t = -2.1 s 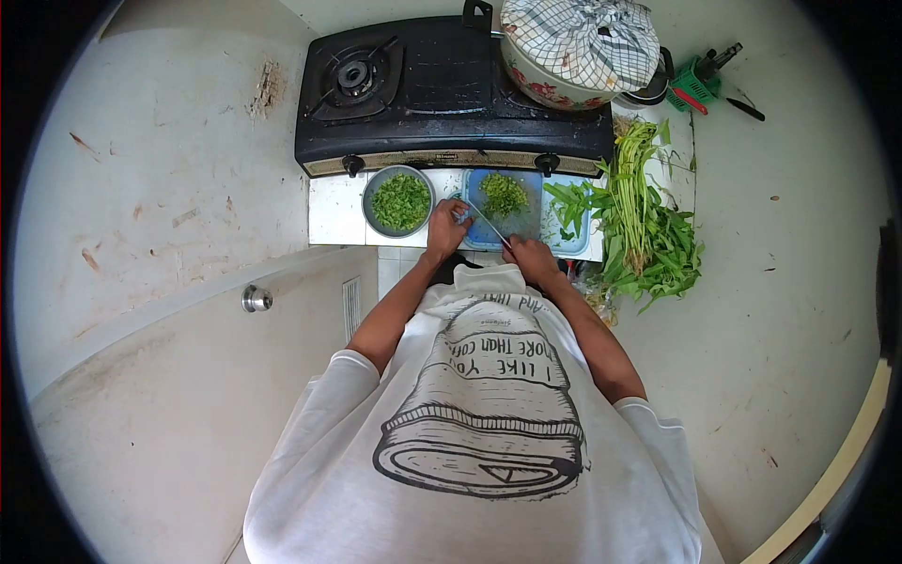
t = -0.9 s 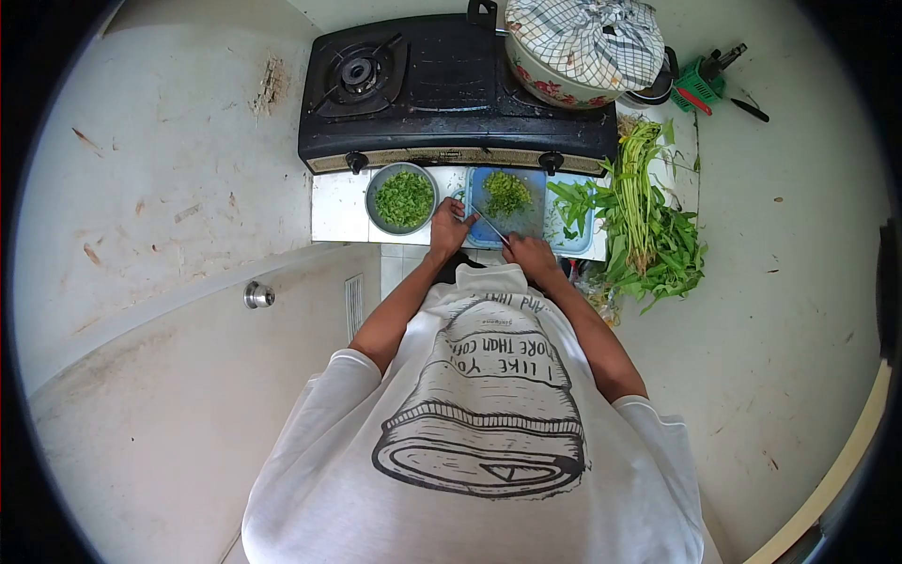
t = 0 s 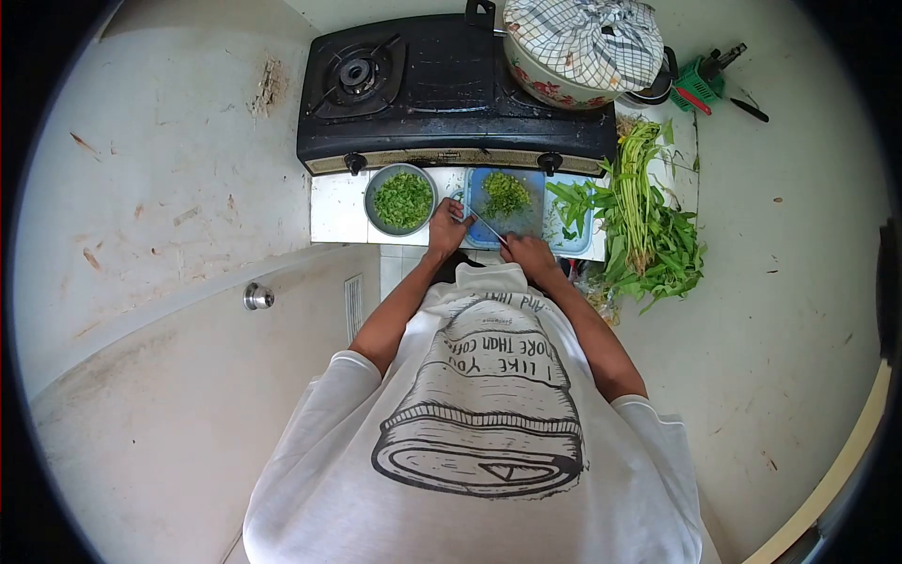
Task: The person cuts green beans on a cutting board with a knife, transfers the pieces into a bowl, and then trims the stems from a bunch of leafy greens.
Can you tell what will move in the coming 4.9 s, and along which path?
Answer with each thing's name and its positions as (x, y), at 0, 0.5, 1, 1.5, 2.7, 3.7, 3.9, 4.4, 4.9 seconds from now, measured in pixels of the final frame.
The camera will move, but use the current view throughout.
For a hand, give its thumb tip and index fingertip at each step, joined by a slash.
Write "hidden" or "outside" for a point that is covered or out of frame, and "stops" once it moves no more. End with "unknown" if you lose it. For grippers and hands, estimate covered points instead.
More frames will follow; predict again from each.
kitchen knife with dark red handle: (495, 231) (495, 233) (494, 228) (494, 234) (515, 212) (543, 227) (580, 260) (591, 296) (594, 294)
left hand: (475, 218)/(460, 210) (474, 219)/(459, 210) (474, 218)/(460, 209) (473, 219)/(460, 210) (493, 219)/(504, 194) (498, 203)/(504, 185) (528, 215)/(536, 203) (562, 204)/(575, 189) (561, 198)/(566, 193)
right hand: (503, 250)/(512, 245) (506, 253)/(515, 248) (504, 249)/(513, 245) (502, 251)/(511, 245) (520, 231)/(531, 229) (545, 251)/(554, 258) (573, 268)/(578, 280) (584, 300)/(582, 311) (587, 299)/(584, 309)

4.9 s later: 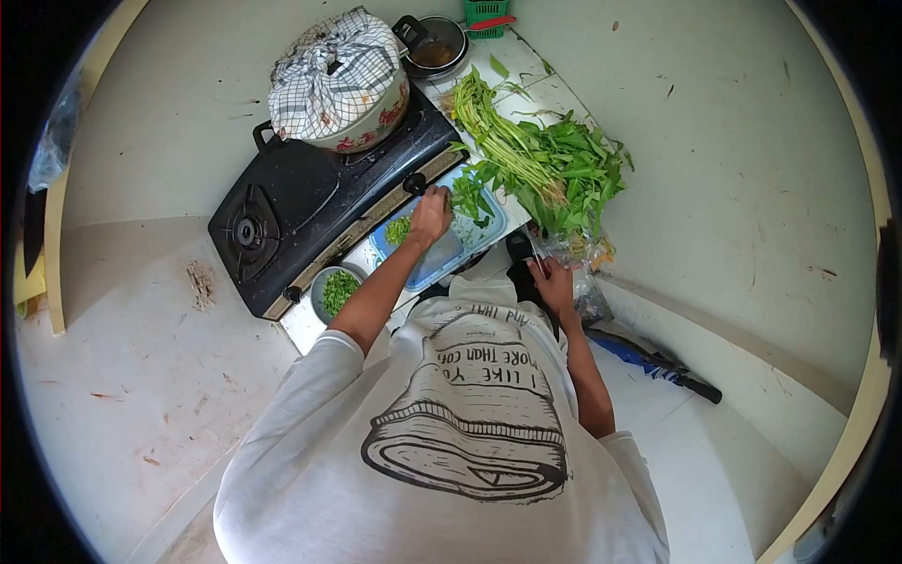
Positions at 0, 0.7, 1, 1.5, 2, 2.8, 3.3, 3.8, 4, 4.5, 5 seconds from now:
kitchen knife with dark red handle: (536, 254) (536, 229) (525, 222) (488, 166) (459, 160) (453, 167) (448, 178) (407, 200) (391, 216) (381, 232) (387, 234)
small sprig of green leaves: (464, 193) (460, 196) (460, 196) (447, 182) (442, 200) (444, 202) (441, 211) (402, 244) (394, 258) (396, 280) (399, 270)
left hand: (446, 202)/(447, 195) (442, 208)/(445, 196) (444, 205)/(443, 199) (447, 187)/(452, 182) (441, 204)/(442, 201) (448, 211)/(452, 211) (452, 220)/(452, 221) (411, 246)/(413, 242) (357, 256)/(381, 248) (387, 267)/(397, 268) (401, 266)/(401, 262)
right hand: (530, 263)/(540, 273) (530, 236)/(539, 246) (520, 228)/(527, 236) (477, 193)/(480, 188) (455, 198)/(465, 192) (459, 208)/(457, 193) (460, 217)/(466, 208) (423, 241)/(426, 229) (414, 251)/(415, 239) (407, 263)/(405, 254) (406, 259)/(405, 251)

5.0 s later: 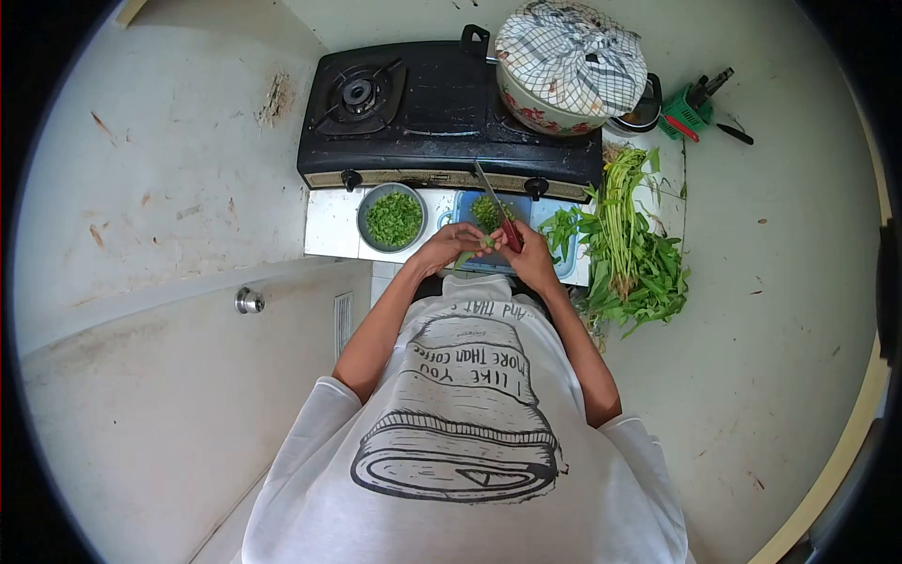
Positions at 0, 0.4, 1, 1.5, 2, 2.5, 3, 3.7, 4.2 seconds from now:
kitchen knife with dark red handle: (500, 211) (499, 239) (486, 249) (481, 248) (485, 245) (480, 249) (484, 246) (480, 250) (481, 253)
small sprig of green leaves: (479, 245) (459, 234) (461, 234) (463, 238) stops
left hand: (483, 244)/(483, 240) (460, 237)/(460, 230) (462, 239)/(464, 235) stops
right hand: (498, 244)/(502, 237) (502, 269)/(507, 260) (489, 265)/(498, 266) (491, 269)/(501, 267) stops

